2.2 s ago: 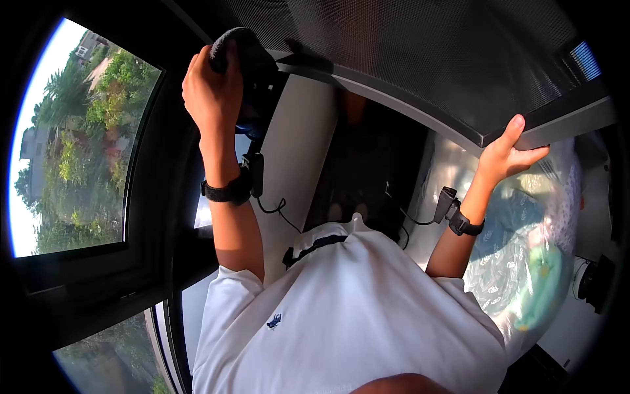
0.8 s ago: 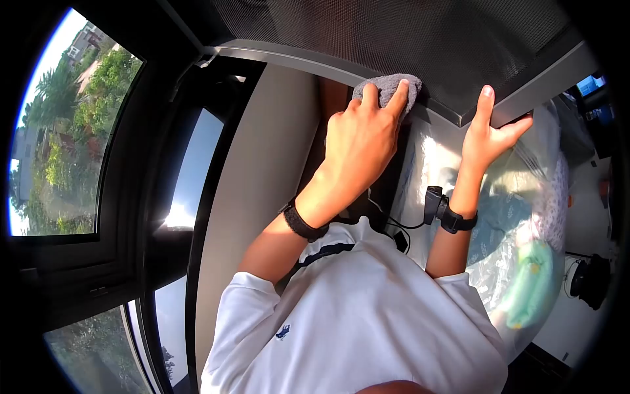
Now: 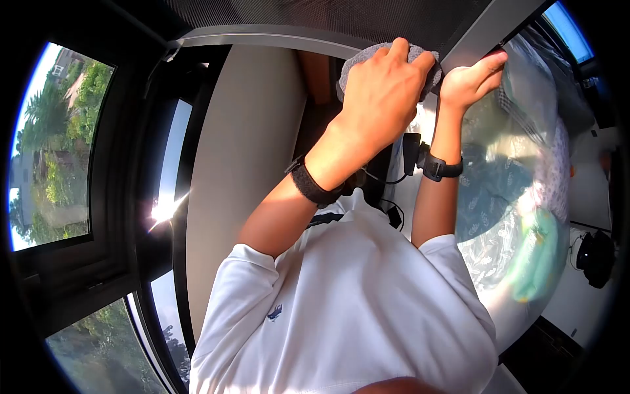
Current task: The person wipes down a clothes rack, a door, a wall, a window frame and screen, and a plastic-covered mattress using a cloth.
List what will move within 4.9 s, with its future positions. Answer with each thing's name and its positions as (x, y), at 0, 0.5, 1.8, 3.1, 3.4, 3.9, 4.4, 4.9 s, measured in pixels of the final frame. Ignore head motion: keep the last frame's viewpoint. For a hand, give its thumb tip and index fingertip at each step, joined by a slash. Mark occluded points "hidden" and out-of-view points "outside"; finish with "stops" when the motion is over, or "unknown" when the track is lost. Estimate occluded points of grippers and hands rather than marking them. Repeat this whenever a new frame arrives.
gray and blue cleaning cloth: (386, 65) (226, 38) (348, 56) (369, 162) (294, 122) (377, 159) (349, 140) (327, 114)
gray-framed mesh window screen: (354, 15) (346, 17) (358, 1) (367, 94) (405, 91) (386, 79) (377, 73) (391, 82)
left hand: (401, 89)/(424, 55) (234, 47)/(230, 22) (321, 61)/(314, 33) (368, 187)/(371, 151) (292, 126)/(283, 119) (373, 189)/(378, 153) (348, 170)/(355, 132) (327, 144)/(331, 106)
right hand: (504, 54)/(472, 45) (502, 58)/(479, 54) (494, 55)/(478, 51) (483, 155)/(455, 136) (486, 156)/(458, 131) (488, 161)/(462, 135) (491, 164)/(461, 141) (490, 161)/(461, 143)

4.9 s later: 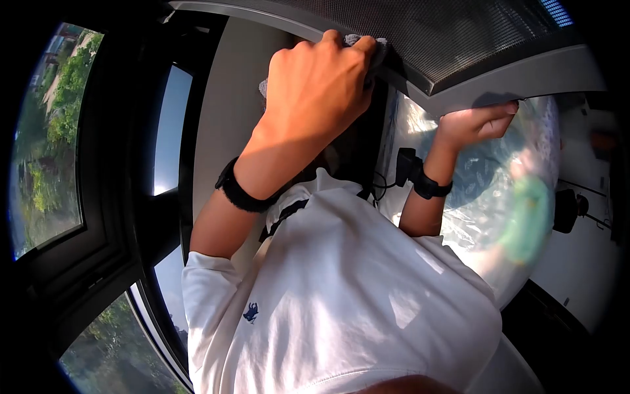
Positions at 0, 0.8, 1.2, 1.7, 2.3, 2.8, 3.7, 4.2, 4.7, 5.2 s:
gray and blue cleaning cloth: (368, 55) (419, 102) (239, 53) (128, 147) (34, 232) (75, 167) (91, 212) (99, 158) (123, 183) (140, 202)
gray-framed mesh window screen: (443, 30) (422, 18) outside (31, 136) stops
left hand: (368, 84)/(371, 48) (403, 116)/(411, 77) (257, 70)/(247, 49) (116, 167)/(120, 123) (78, 328)/(70, 339) (73, 307)/(72, 343) (68, 271)/(73, 335) (85, 288)/(69, 323) (88, 288)/(69, 318) (104, 255)/(80, 273)
right hand: (514, 106)/(485, 91) (509, 103)/(484, 82) (510, 54)/(492, 44) (163, 183)/(110, 140) unknown

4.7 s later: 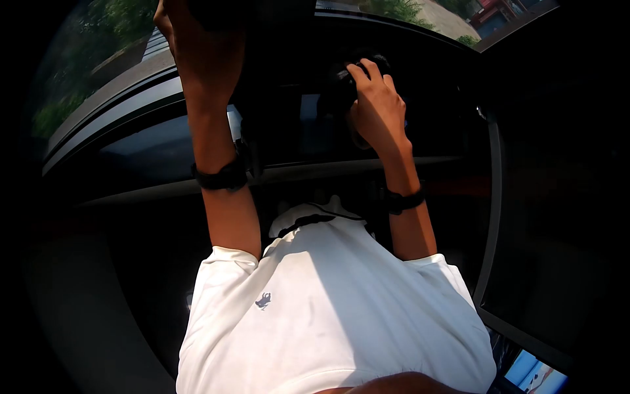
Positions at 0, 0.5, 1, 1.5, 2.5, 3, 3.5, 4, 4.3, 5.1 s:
gray and blue cleaning cloth: (354, 79) (341, 111) (362, 102) (236, 107) (340, 118) (443, 126) (430, 110) (465, 102) (429, 96) (474, 79)
left hand: (232, 15)/outside (320, 82)/(296, 20) (387, 145)/(380, 115) (257, 120)/(246, 101) outside outside unknown
right hand: (381, 97)/(374, 67) (300, 122)/(301, 97) (330, 150)/(345, 111) (229, 144)/(229, 108) (311, 140)/(313, 106) (460, 119)/(469, 101) (428, 107)/(431, 76) (457, 100)/(464, 81) (452, 91)/(453, 70) (490, 82)/(496, 73)

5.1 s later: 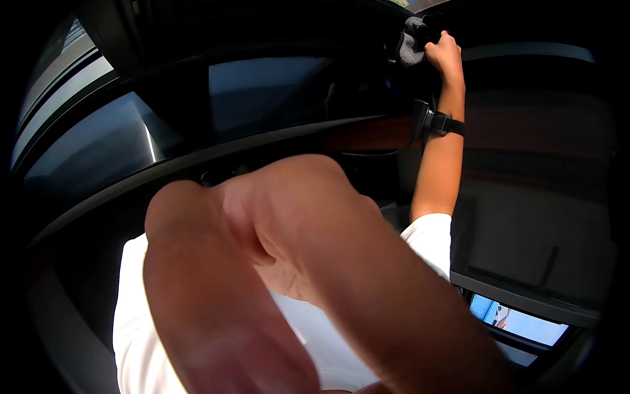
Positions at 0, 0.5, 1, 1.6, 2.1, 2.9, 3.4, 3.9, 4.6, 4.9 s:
gray and blue cleaning cloth: (414, 41) (398, 52) (297, 68) (337, 82) (395, 81) (380, 84) (383, 78) (303, 70) (306, 98) (175, 128)
left hand: (420, 320)/(490, 362) (383, 330)/(466, 363) (414, 308)/(494, 334) (393, 323)/(487, 353) (385, 303)/(479, 341) (395, 310)/(484, 347) (296, 184)/(354, 167) (325, 125)/(326, 91) (287, 129)/(281, 114) (175, 131)/(181, 126)
right hand: (433, 46)/(440, 38) (418, 53)/(429, 37) (298, 108)/(281, 67) (313, 100)/(324, 71) (375, 83)/(397, 73) (346, 91)/(370, 76) (332, 89)/(357, 72) (279, 124)/(290, 88) (235, 159)/(253, 114) (163, 178)/(166, 130)

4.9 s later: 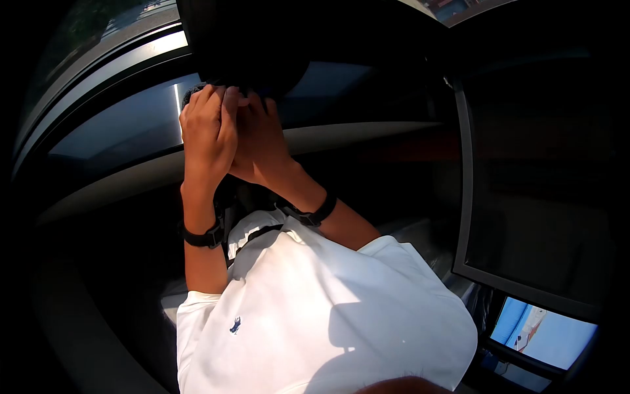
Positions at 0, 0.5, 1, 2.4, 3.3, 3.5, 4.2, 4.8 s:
gray and blue cleaning cloth: (234, 93) (380, 86) (416, 114) (229, 143) (97, 180) (98, 188) (215, 133) (237, 127)
gray-framed mesh window screen: (537, 177) (537, 177) (537, 177) (561, 191) (543, 153) (459, 57) outside outside
left hand: (237, 90)/(241, 90) (397, 107)/(392, 93) (422, 138)/(421, 126) (215, 151)/(233, 134) (75, 170)/(73, 162) (87, 186)/(85, 166) (228, 110)/(226, 45) (259, 87)/(226, 36)
right hand: (214, 139)/(224, 96) (351, 115)/(372, 96) (378, 132)/(402, 118) (497, 290)/(497, 286) (385, 268)/(395, 256) (296, 143)/(305, 126) (229, 47)/outside unknown

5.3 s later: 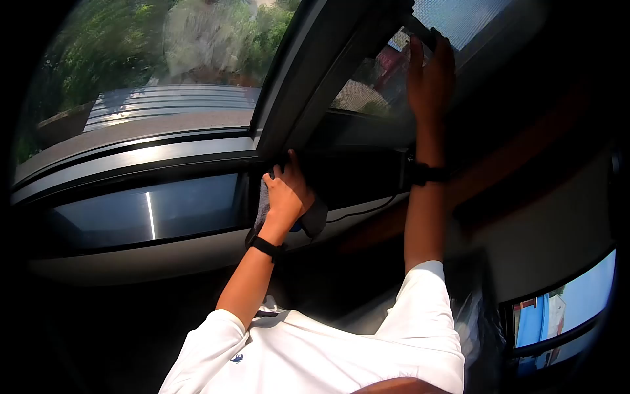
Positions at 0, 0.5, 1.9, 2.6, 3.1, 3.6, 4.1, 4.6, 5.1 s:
gray and blue cleaning cloth: (295, 205) hidden (474, 263) (470, 221) (487, 225) (496, 237) (498, 245) (500, 287) (505, 285)
gray-framed mesh window screen: (418, 64) (374, 121) (456, 128) hidden hidden hidden hidden hidden hidden
left hand: (303, 178)/(284, 141) (313, 187)/(314, 174) (456, 235)/(457, 232) (463, 204)/(461, 206) (484, 212)/(483, 217) (493, 239)/(497, 236) stops
right hand: (406, 24)/(425, 19) (357, 41)/(362, 45) (491, 271)/(483, 262) (480, 233)/(471, 242) (494, 230)/(489, 229) (501, 248)/(498, 249) (494, 244)/(496, 244) (500, 284)/(503, 285) (505, 278)/(505, 279)

